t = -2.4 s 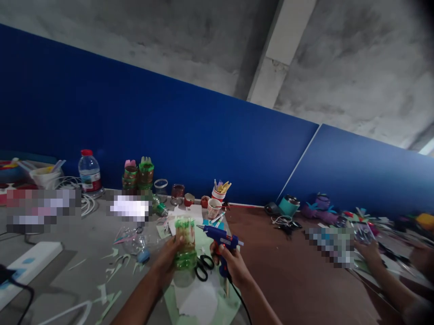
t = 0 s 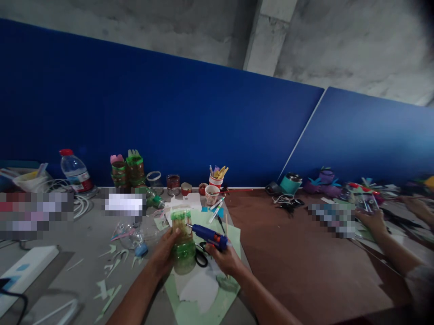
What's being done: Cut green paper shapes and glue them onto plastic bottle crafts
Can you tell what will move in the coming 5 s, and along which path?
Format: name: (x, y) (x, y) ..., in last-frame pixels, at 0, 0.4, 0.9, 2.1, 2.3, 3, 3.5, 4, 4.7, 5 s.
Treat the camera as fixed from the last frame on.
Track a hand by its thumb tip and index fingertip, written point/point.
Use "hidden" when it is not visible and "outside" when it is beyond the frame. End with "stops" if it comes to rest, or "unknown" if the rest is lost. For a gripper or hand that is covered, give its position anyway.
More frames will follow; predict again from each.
green plastic bottle craft: (183, 241) (182, 241) (183, 241) (183, 241) (183, 240) (183, 242) (181, 241) (173, 234) (183, 247) (185, 248)
blue hot glue gun: (212, 237) (214, 234) (213, 234) (214, 235) (215, 233) (214, 235) (215, 228) (214, 224) stops
left hand: (183, 229)/(186, 227) (182, 227)/(185, 229) (182, 228)/(186, 229) (182, 228)/(187, 229) (182, 229)/(186, 230) (182, 228)/(187, 229) (178, 226)/(183, 228) (167, 222)/(182, 221) (176, 229)/(190, 232) (180, 230)/(192, 230)
right hand: (205, 245)/(211, 248) (206, 240)/(206, 244) (207, 241)/(206, 245) (207, 242)/(214, 249) (209, 241)/(214, 247) (207, 242)/(213, 250) (214, 235)/(217, 233) (219, 233)/(217, 222) (196, 251)/(192, 249) (209, 233)/(206, 239)

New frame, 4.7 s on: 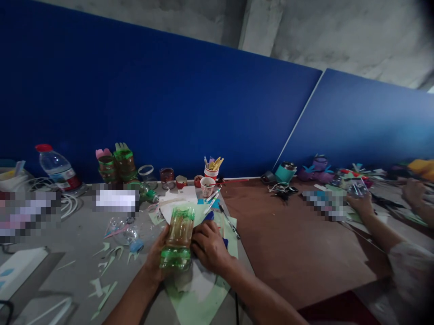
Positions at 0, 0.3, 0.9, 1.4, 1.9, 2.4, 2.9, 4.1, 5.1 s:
green plastic bottle craft: (179, 241) (181, 242) (187, 243) (187, 243) (188, 244) (189, 244) (189, 245) (189, 246) (173, 229)
left hand: (171, 223)/(186, 226) (175, 224)/(188, 223) (188, 231)/(189, 222) (186, 229)/(189, 220) (186, 230)/(190, 221) (187, 230)/(192, 222) (188, 230)/(191, 224) (187, 231)/(191, 224) (166, 219)/(177, 219)
right hand: (192, 244)/(188, 242) (205, 226)/(202, 231) (206, 225)/(207, 228) (207, 223)/(209, 226) (206, 223)/(207, 226) (203, 226)/(206, 230) (203, 229)/(206, 232) (204, 227)/(208, 232) (200, 238)/(198, 240)

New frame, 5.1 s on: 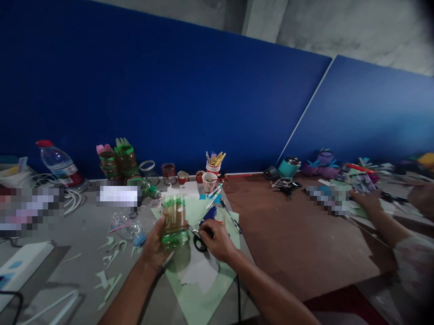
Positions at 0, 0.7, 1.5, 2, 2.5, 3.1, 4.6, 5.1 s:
green plastic bottle craft: (175, 224) (157, 216) (176, 222) (193, 215) (210, 208) (204, 211) (176, 212) (177, 212)
left hand: (168, 214)/(179, 214) (146, 209)/(157, 201) (167, 216)/(177, 208) (168, 213)/(169, 210) (189, 240)/(193, 237) (191, 236)/(192, 238) (170, 213)/(181, 210) (171, 213)/(181, 209)
right hand: (201, 232)/(200, 235) (188, 259)/(183, 251) (193, 245)/(192, 222) unknown

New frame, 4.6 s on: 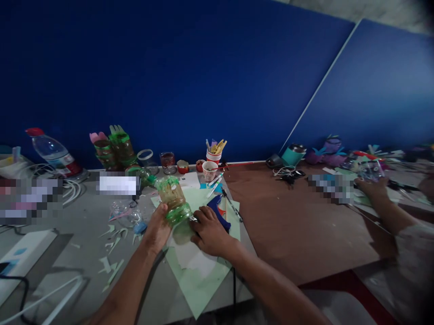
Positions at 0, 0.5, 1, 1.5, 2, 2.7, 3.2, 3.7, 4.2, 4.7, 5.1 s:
green plastic bottle craft: (174, 201) (176, 202) (176, 202) (177, 203) (182, 205) (183, 206) (187, 209) (187, 210) (192, 214) (196, 218) (197, 219)
left hand: (168, 202)/(180, 200) (169, 203)/(180, 198) (169, 203)/(180, 197) (170, 203)/(180, 198) (178, 206)/(182, 200) (180, 207)/(183, 200) (183, 210)/(186, 202) (183, 210)/(186, 202) (191, 214)/(191, 206) (194, 218)/(195, 208) (195, 219)/(195, 208)
right hand: (193, 237)/(190, 226) (195, 232)/(193, 231) (195, 234)/(193, 232) (196, 234)/(193, 233) (204, 212)/(207, 214) (205, 213)/(208, 212) (204, 214)/(204, 210) (207, 209)/(207, 207) (209, 211)/(206, 211) (210, 211)/(204, 209) (207, 213)/(201, 208)

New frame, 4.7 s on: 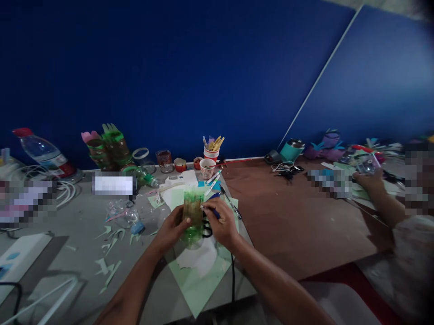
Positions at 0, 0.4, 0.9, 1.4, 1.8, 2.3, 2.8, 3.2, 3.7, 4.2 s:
right hand: (207, 209)/(201, 208) (204, 212)/(198, 207) (204, 211)/(197, 204) (203, 211)/(196, 206) (205, 213)/(195, 208) (200, 218)/(190, 213) (200, 217)/(191, 213) (200, 216)/(191, 209) (202, 215)/(193, 208) (205, 213)/(198, 207)

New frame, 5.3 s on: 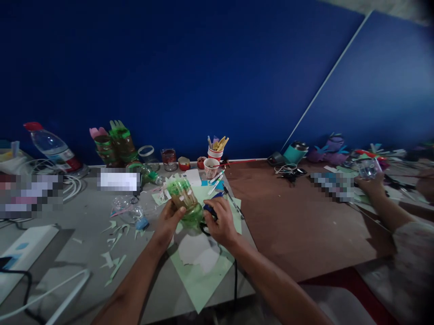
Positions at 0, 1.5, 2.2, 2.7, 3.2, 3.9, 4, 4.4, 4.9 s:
green plastic bottle craft: (185, 202) hidden (196, 209) (197, 212) (155, 168) (97, 105) (96, 106) (103, 113) (101, 112)

